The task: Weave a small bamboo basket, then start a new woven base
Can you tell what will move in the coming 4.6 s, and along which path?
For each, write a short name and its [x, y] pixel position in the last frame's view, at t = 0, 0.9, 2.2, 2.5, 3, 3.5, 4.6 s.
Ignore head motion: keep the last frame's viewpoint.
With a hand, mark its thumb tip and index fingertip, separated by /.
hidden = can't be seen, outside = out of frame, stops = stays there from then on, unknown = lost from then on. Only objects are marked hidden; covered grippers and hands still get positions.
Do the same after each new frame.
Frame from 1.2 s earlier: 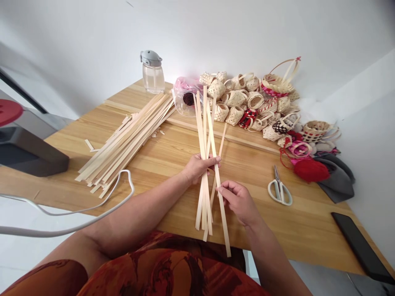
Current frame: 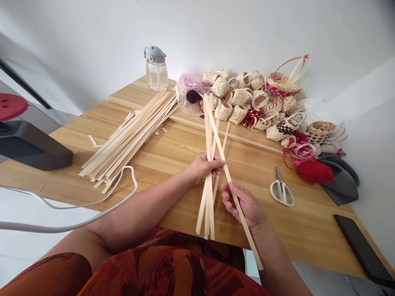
bunch of bamboo strips: [209, 167] [209, 165] [205, 166] [199, 159] [200, 160] [202, 160] [205, 160]
thin bamboo strip: [227, 173] [225, 168] [221, 168] [216, 174] [221, 177] stops
left hand: [229, 162]/[224, 166] [228, 158]/[221, 161] [219, 160]/[218, 161] [212, 154]/[210, 156] [211, 156]/[210, 158] [216, 152]/[214, 157] [221, 146]/[221, 147]
right hand: [230, 183]/[223, 188] [226, 181]/[223, 189] [218, 172]/[218, 174] [213, 174]/[214, 176] [213, 177]/[213, 172] [218, 176]/[216, 174] [221, 179]/[220, 184]

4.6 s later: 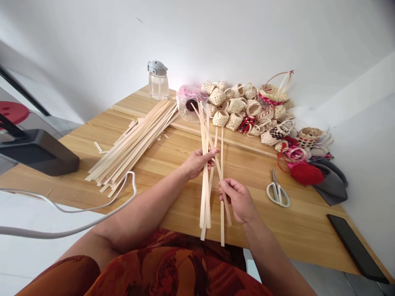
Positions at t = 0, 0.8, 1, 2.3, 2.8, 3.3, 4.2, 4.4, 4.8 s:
bunch of bamboo strips: [206, 164] [204, 162] [204, 165] [199, 165] [191, 158] [186, 163] [187, 164] [188, 165] [194, 169]
thin bamboo strip: [217, 163] [221, 165] [219, 167] [228, 193] [216, 189] [208, 178] [204, 178] [207, 178] [221, 182]
left hand: [219, 150]/[220, 152] [220, 155]/[217, 154] [222, 158]/[216, 157] [213, 160]/[211, 158] [204, 145]/[200, 150] [200, 148]/[198, 152] [202, 156]/[198, 157] [202, 156]/[198, 159] [208, 164]/[203, 165]
right hand: [221, 181]/[220, 186] [224, 181]/[221, 186] [221, 186]/[219, 190] [228, 199]/[226, 200] [215, 192]/[215, 196] [206, 183]/[208, 182] [199, 182]/[204, 180] [204, 181]/[207, 180] [219, 185]/[219, 184]

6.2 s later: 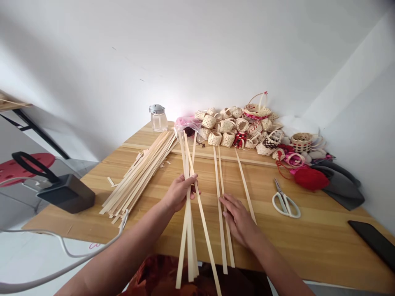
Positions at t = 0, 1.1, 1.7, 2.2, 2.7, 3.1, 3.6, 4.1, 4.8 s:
bunch of bamboo strips: [188, 193] [178, 174] [180, 173] [181, 174] [189, 180] [205, 187] [202, 189] [202, 190] [200, 187]
thin bamboo strip: hidden hidden hidden [187, 175] [235, 198] [271, 209] [263, 201] stops
left hand: [199, 174]/[196, 178] [183, 161]/[184, 166] [184, 161]/[185, 166] [188, 164]/[187, 168] [195, 164]/[198, 171] [214, 178]/[216, 176] [214, 181]/[213, 180] [217, 183]/[214, 184] [214, 179]/[213, 180]
right hand: [225, 212]/[219, 199] [196, 137]/[193, 134] [196, 141]/[194, 141] [190, 175]/[193, 179] [235, 203]/[234, 207] [275, 213]/[276, 215] [207, 196]/[208, 204] [210, 199]/[211, 205] [210, 197]/[213, 202]

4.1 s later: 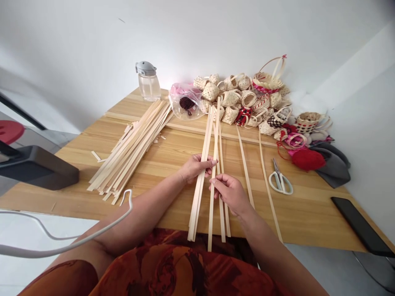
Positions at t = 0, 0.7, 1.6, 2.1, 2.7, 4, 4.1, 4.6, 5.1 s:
thin bamboo strip: [214, 173] [213, 171] [223, 175] [234, 178] [216, 177] [220, 175] [227, 176] [233, 178] [231, 174]
left hand: [220, 161]/[215, 162] [217, 158]/[215, 158] [216, 157]/[213, 160] [218, 160]/[215, 162] [218, 160]/[211, 162] [218, 159]/[215, 158] [213, 151]/[214, 155] [212, 154]/[214, 155] [218, 160]/[212, 161]
right hand: [211, 178]/[211, 183] [212, 175]/[215, 181] [222, 174]/[220, 179] [232, 178]/[233, 183] [216, 177]/[218, 183] [220, 181]/[221, 185] [226, 178]/[228, 182] [231, 177]/[233, 180] [231, 173]/[231, 177]

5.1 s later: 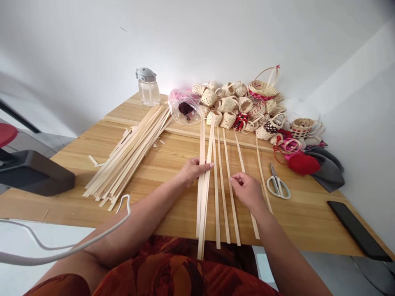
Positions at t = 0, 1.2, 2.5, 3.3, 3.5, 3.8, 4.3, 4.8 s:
thin bamboo strip: hidden [215, 179] [249, 178] [255, 180] stops
right hand: [230, 178]/[230, 182] [215, 181]/[214, 189] [246, 179]/[245, 180] [208, 188]/[211, 193] [209, 185]/[210, 193] [225, 183]/[221, 182] [226, 192]/[223, 181] [227, 192]/[223, 181]

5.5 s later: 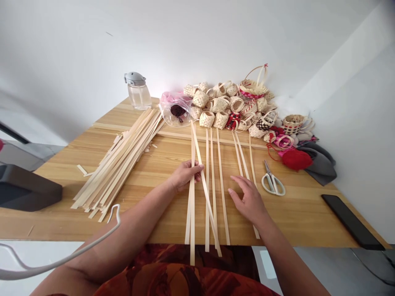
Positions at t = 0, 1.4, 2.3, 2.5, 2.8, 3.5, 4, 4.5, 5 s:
thin bamboo strip: [204, 183] [207, 183] [210, 178] [211, 178] [224, 183] [204, 169] [199, 167] [206, 165] [205, 167]
left hand: [207, 166]/[200, 168] [208, 166]/[202, 169] [207, 165]/[202, 168] [207, 164]/[202, 167] [201, 156]/[203, 165] [200, 155]/[204, 167] [202, 158]/[206, 169] stops
right hand: [232, 189]/[231, 176] [205, 186]/[207, 192] [215, 184]/[213, 190] [215, 185]/[212, 190] [222, 183]/[221, 185] [222, 174]/[219, 178] [224, 170]/[224, 176] [230, 170]/[228, 175] [233, 171]/[232, 175]

